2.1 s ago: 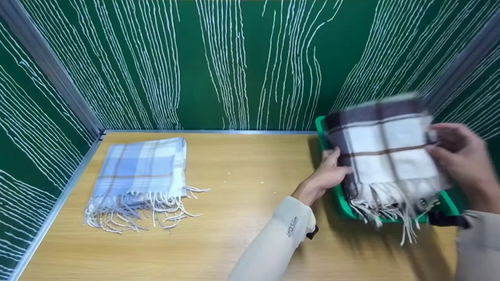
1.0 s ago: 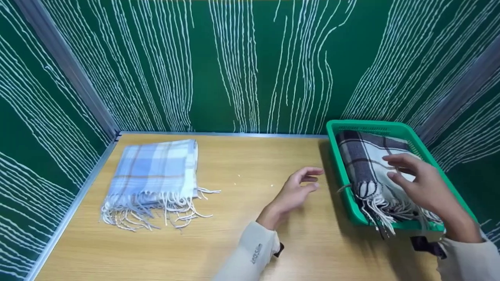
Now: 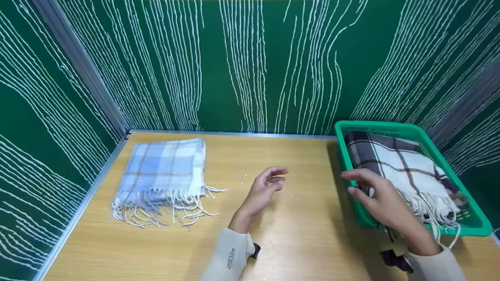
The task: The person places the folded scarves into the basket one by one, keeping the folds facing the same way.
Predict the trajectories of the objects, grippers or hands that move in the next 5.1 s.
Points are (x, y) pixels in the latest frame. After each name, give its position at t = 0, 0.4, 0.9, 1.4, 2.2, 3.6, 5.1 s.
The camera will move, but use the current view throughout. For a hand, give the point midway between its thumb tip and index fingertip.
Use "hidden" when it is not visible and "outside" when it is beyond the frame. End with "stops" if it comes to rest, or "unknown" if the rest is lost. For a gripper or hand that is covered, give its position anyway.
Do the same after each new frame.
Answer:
left hand: (294, 174) (281, 174) (268, 175) (254, 175) (223, 173) (169, 172) (157, 185)
right hand: (354, 180) (337, 187) (322, 194) (312, 196) (295, 196) (276, 194) (262, 191)

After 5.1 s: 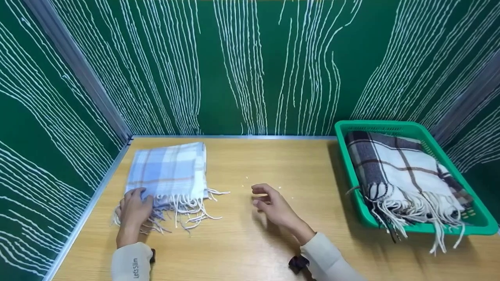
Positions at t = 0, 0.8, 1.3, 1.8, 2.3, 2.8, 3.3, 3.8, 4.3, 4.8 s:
light blue plaid scarf: (167, 176) (170, 181) (171, 181) (174, 183) (178, 186) (181, 187) (184, 189) (188, 190) (193, 191) (197, 193)
left hand: (158, 190) (155, 199) (151, 195) (154, 196) (157, 198) (160, 199) (162, 199) (166, 199) (172, 200) (175, 200)
right hand: (263, 194) (261, 192) (257, 190) (254, 187) (252, 188) (250, 187) (245, 189) (241, 191) stops

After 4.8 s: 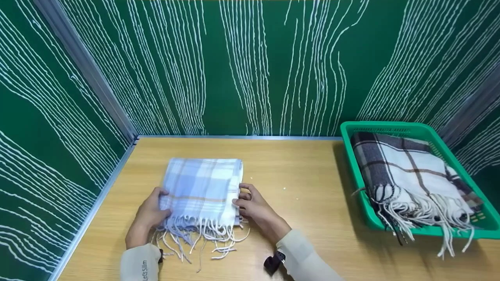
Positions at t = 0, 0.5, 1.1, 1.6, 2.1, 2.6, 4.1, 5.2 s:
light blue plaid scarf: (202, 193) (204, 194) (207, 195) (211, 196) (215, 200) (219, 202) (233, 202) (246, 199)
left hand: (180, 200) (182, 200) (185, 201) (187, 200) (189, 196) (192, 198) (209, 198) (222, 193)
right hand: (245, 192) (246, 192) (247, 194) (251, 194) (255, 195) (262, 197) (276, 194) (291, 191)

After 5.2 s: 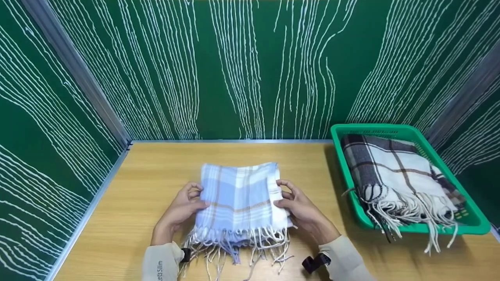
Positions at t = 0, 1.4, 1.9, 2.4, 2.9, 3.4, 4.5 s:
light blue plaid scarf: (240, 201) (256, 197) (262, 195) (268, 194) (277, 191) (290, 188) (319, 185)
left hand: (216, 196) (231, 191) (235, 188) (241, 186) (248, 184) (259, 180) (285, 175)
right hand: (284, 192) (301, 189) (306, 187) (314, 186) (325, 183) (340, 178) (374, 176)

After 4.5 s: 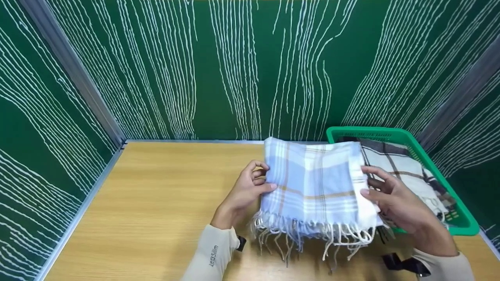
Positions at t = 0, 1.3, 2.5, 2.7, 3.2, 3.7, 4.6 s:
light blue plaid scarf: (315, 186) (349, 180) (378, 173) (383, 173) (397, 166) (397, 167) (388, 173)
left hand: (282, 176) (311, 173) (338, 169) (342, 169) (354, 168) (365, 171) (366, 185)
right hand: (369, 178) (407, 170) (440, 161) (445, 160) (462, 152) (460, 155) (440, 181)

